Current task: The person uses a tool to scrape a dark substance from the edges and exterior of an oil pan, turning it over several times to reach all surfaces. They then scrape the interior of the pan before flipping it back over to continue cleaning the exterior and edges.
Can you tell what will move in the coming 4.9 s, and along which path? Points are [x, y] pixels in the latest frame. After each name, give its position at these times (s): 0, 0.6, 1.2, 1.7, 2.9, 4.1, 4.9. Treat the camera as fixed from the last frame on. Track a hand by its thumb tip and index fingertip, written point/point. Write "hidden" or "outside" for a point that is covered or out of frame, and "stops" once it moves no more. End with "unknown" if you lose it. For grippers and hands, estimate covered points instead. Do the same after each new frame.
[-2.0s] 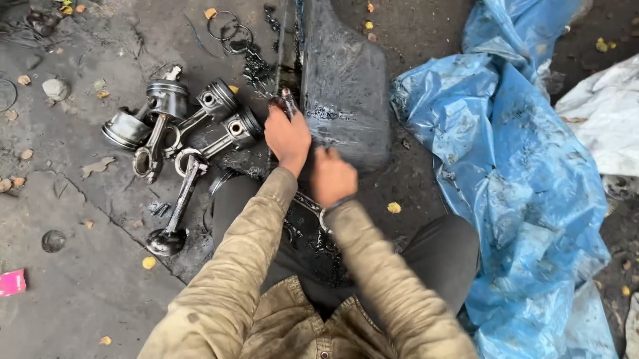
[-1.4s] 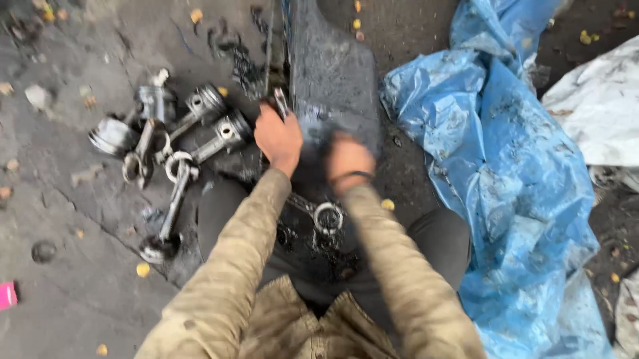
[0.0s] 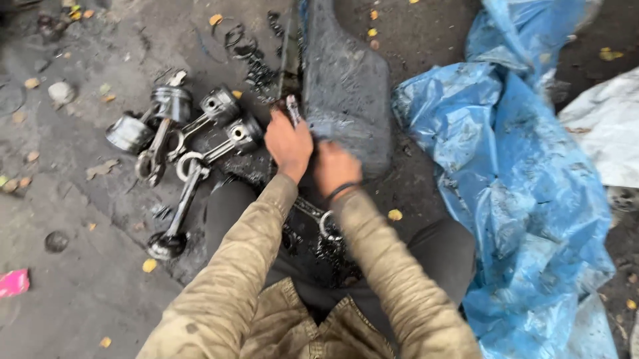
dark metal oil pan: [337, 88] [332, 105] [345, 112] [357, 96] [351, 121] [346, 244] [341, 232]
small dark scraper tool: [321, 143] [358, 207] [403, 183] [403, 155] [386, 170] [488, 297] [397, 91]
left hand: [300, 121]/[283, 116] [295, 120]/[283, 120] [288, 187]/[289, 172] [326, 119]/[315, 121] [303, 161]/[292, 150] [251, 256]/[255, 236] [279, 336]/[276, 324]
right hand: [327, 157]/[326, 147] [365, 202]/[363, 197] [393, 178]/[397, 181] [398, 146]/[391, 160] [378, 165]/[383, 180] [451, 274]/[443, 264] [395, 115]/[400, 83]

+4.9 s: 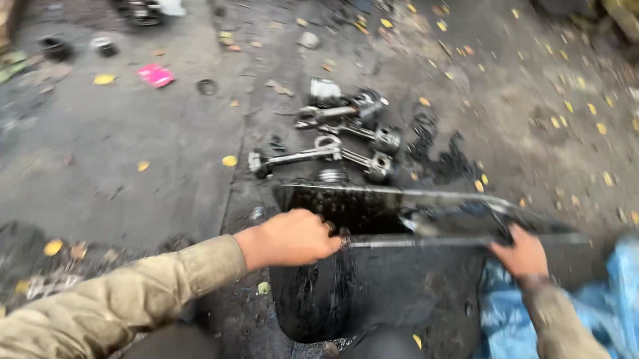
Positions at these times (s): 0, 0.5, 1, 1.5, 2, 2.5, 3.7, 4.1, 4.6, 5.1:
dark metal oil pan: [394, 264] [306, 298] [138, 281] [129, 256] [106, 263] [81, 268] [167, 284] [146, 301] [155, 300] [146, 303]
small dark scraper tool: [502, 229] [445, 281] [266, 279] [365, 297] [393, 306] [269, 304] hidden [382, 302] [396, 313] [315, 299]
left hand: [318, 250]/[326, 240] [190, 240]/[199, 227] [52, 188]/[66, 179] [55, 194]/[68, 183] [116, 216]/[119, 206] [133, 240]/[132, 229] [176, 250]/[170, 243] [181, 253]/[183, 243] [257, 265]/[254, 255] [253, 262]/[251, 251]
right hand: [489, 244]/[507, 228] [423, 286]/[443, 284] [249, 277]/[268, 271] [348, 300]/[360, 285] [384, 310]/[396, 306] [266, 301]/[273, 311] unknown

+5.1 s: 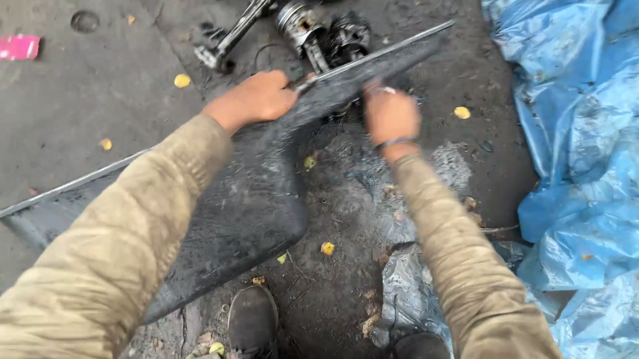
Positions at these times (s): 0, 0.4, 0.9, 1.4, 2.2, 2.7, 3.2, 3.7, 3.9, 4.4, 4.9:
dark metal oil pan: [235, 189] [239, 184] [242, 177] [237, 178] [248, 179] [238, 172] [238, 168] [243, 173] [240, 181] [233, 173] [252, 175]
small dark scraper tool: [367, 92] [421, 60] [426, 56] [418, 66] [439, 55] [390, 65] [348, 94] [367, 99] [396, 88] [325, 106] [343, 102]
left hand: [296, 93]/[284, 93] [301, 90]/[288, 94] [296, 92]/[282, 96] [296, 90]/[284, 92] [302, 91]/[290, 94] [300, 87]/[285, 87] [303, 85]/[290, 84] [304, 90]/[291, 87] [301, 90]/[289, 90] [296, 87]/[284, 87] [315, 88]/[303, 86]
right hand: [370, 84]/[381, 107] [427, 62]/[424, 83] [429, 55]/[428, 83] [412, 68]/[416, 89] [437, 59]/[443, 82] [394, 70]/[400, 83] [359, 99]/[369, 111] [366, 95]/[375, 109] [387, 94]/[396, 105] [337, 110]/[346, 116] [338, 107]/[346, 122]

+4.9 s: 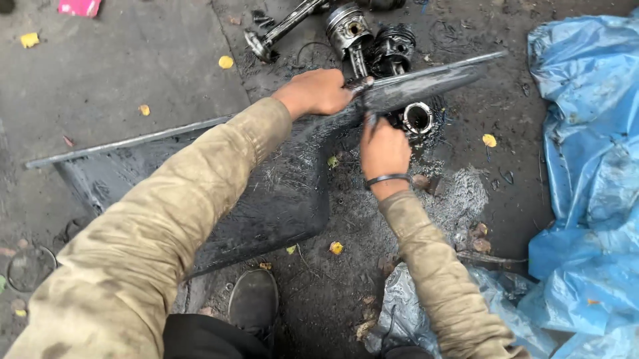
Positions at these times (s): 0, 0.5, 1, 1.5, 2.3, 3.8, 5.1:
small dark scraper tool: [369, 112] [383, 116] [370, 126] [389, 108] [364, 109] [316, 131] [358, 118]
left hand: [345, 96]/[332, 94] [345, 90]/[330, 88] [344, 92]/[328, 91] [346, 92]/[331, 94] [355, 87]/[336, 93] [347, 82]/[333, 88] [349, 84]/[335, 92]
right hand: [365, 116]/[370, 132] [379, 116]/[382, 132] [361, 131]/[366, 145] [391, 112]/[397, 129] [359, 118]/[369, 129] [324, 130]/[336, 141] [349, 118]/[358, 136]

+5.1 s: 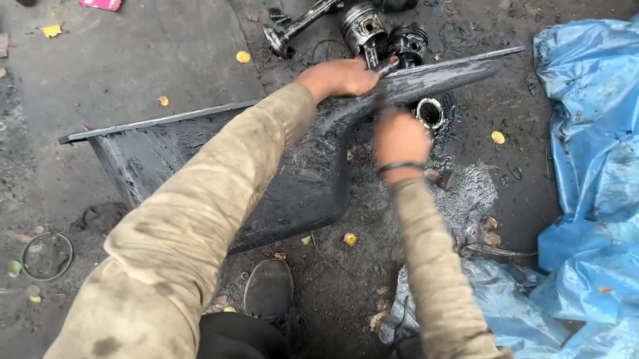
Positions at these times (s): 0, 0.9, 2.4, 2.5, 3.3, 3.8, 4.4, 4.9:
dark metal oil pan: [295, 170] [270, 170] [283, 145] [286, 147] [275, 157] [270, 161] [278, 150] [278, 158]
small dark scraper tool: [382, 107] [321, 117] [438, 80] [420, 81] [469, 53] [461, 64] [450, 74] [458, 72]
left hand: [375, 73]/[360, 83] [322, 83]/[326, 94] [302, 79]/[303, 71] [296, 78]/[300, 68] [289, 91]/[292, 80] [294, 92]/[297, 80] [291, 97]/[287, 86] [287, 103]/[289, 87]
right hand: [374, 107]/[382, 125] [340, 123]/[349, 136] [439, 83]/[449, 90] [419, 90]/[430, 85] [448, 73]/[463, 56] [444, 73]/[458, 63] [445, 81]/[459, 72] [459, 74]/[473, 70]

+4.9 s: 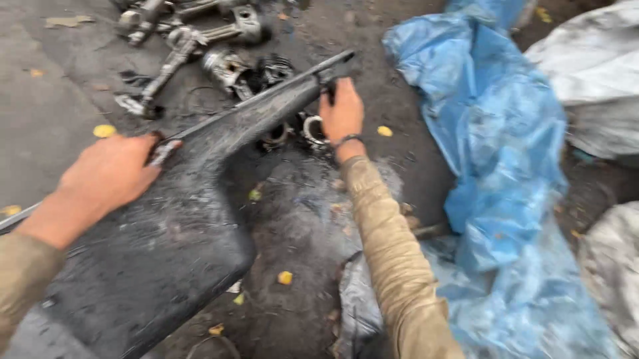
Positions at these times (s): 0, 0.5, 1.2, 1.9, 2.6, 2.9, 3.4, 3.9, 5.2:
small dark scraper tool: [329, 91] [336, 97] [354, 69] [378, 88] [373, 104] [250, 177] [333, 104] [343, 87] [259, 152]
left hand: [155, 169]/[155, 151] [160, 165]/[162, 150] [149, 157]/[152, 142] [158, 161]/[160, 148] [163, 159]/[165, 147] [158, 154]/[156, 141] [158, 153]/[158, 138] [165, 155]/[163, 136] [158, 160]/[160, 144]
right hand: [330, 93]/[340, 86] [328, 96]/[339, 89] [335, 75]/[353, 68] [350, 86]/[360, 89] [347, 102]/[359, 107] [246, 175]/[258, 169] [315, 109]/[321, 107] [317, 88]/[331, 89] [261, 151]/[269, 149]

